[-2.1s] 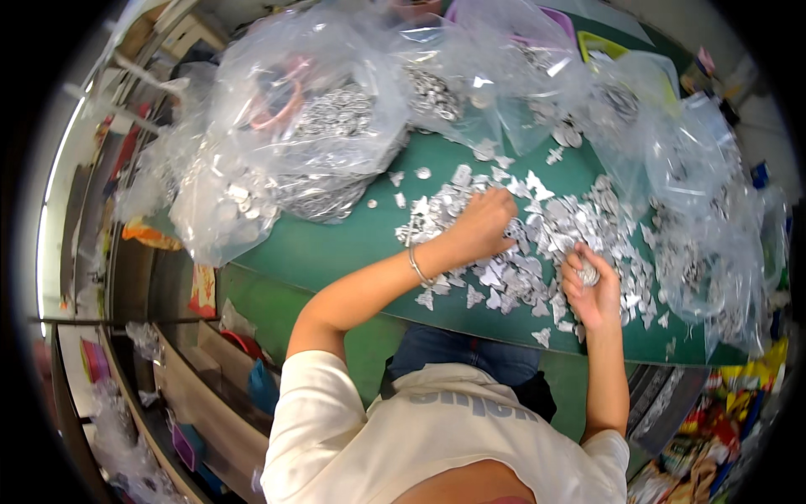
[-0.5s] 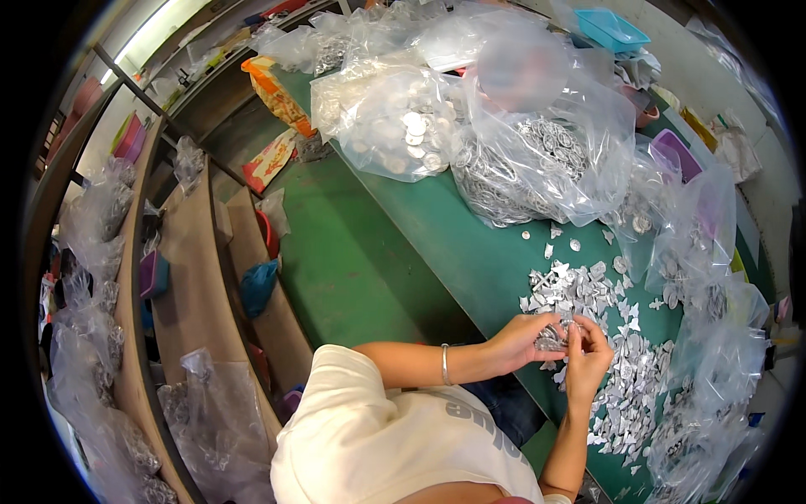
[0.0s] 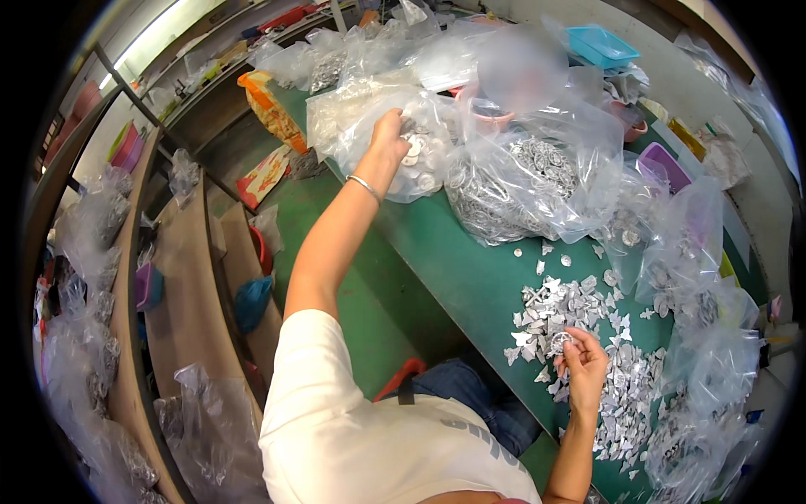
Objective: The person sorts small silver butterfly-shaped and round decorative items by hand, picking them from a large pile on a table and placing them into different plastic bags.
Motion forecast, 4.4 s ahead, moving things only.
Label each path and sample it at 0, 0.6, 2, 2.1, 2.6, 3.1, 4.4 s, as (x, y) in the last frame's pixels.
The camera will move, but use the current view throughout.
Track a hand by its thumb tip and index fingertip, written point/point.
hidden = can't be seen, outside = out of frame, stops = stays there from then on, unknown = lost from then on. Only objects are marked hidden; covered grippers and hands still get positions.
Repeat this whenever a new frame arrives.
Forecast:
left hand: (397, 108)/(402, 112) (483, 269)/(493, 266) (522, 364)/(549, 355) (537, 354)/(561, 337) (548, 333)/(568, 319) (561, 355)/(581, 343) (562, 364)/(586, 367)
right hand: (567, 342)/(565, 330) (604, 213)/(600, 198) (585, 388)/(588, 383) (599, 392)/(608, 383) (552, 388)/(570, 368) (574, 389)/(604, 378) (634, 412)/(639, 400)

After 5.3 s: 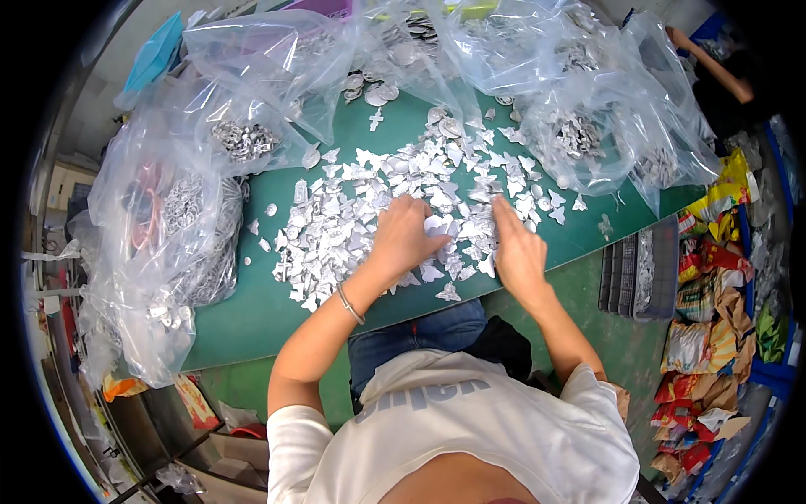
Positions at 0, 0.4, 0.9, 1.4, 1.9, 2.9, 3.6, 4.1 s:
round silver disc: hidden (432, 210) (487, 237) (492, 268) (173, 217) hidden hidden hidden
ornate silver pendant: hidden hidden (517, 247) (535, 260) (498, 225) (543, 224) (592, 215) (646, 200)
left hand: (438, 236)/(427, 218) (423, 219)/(422, 204) (462, 262)/(483, 252) (481, 284)/(476, 270) (174, 220)/(191, 220) (187, 312)/(170, 312) (321, 299)/(318, 287) (320, 299)/(321, 290)
right hand: (510, 240)/(499, 206) (543, 218)/(530, 198) (495, 242)/(481, 248) (505, 260)/(511, 260) (496, 228)/(487, 228) (547, 235)/(543, 200) (605, 215)/(598, 204) (654, 208)/(655, 202)

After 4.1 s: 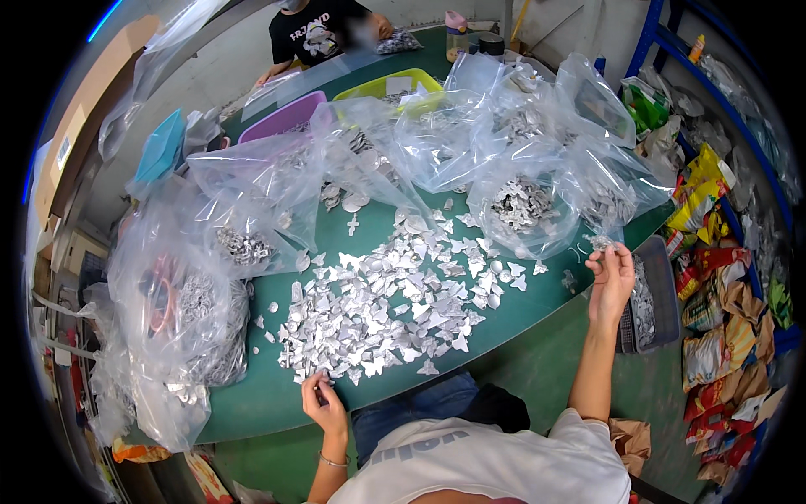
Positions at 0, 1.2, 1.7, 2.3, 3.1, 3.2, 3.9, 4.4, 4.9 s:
ornate silver pendant: (601, 243) (608, 223) (605, 217) (591, 227) (583, 227) (616, 211) hidden hidden hidden
left hand: (321, 382)/(321, 373) (324, 387)/(329, 381) (325, 389)/(330, 383) (324, 389)/(329, 382) (322, 390)/(327, 382) (324, 389)/(329, 382) (332, 388)/(335, 381) (337, 392)/(339, 387) (335, 387)/(335, 382)
right hand: (610, 248)/(610, 242) (613, 227)/(615, 220) (612, 225)/(613, 219) (599, 231)/(601, 217) (592, 235)/(597, 220) (621, 220)/(628, 208) (574, 239)/(576, 234) (440, 333)/(431, 291) (438, 318)/(432, 283)

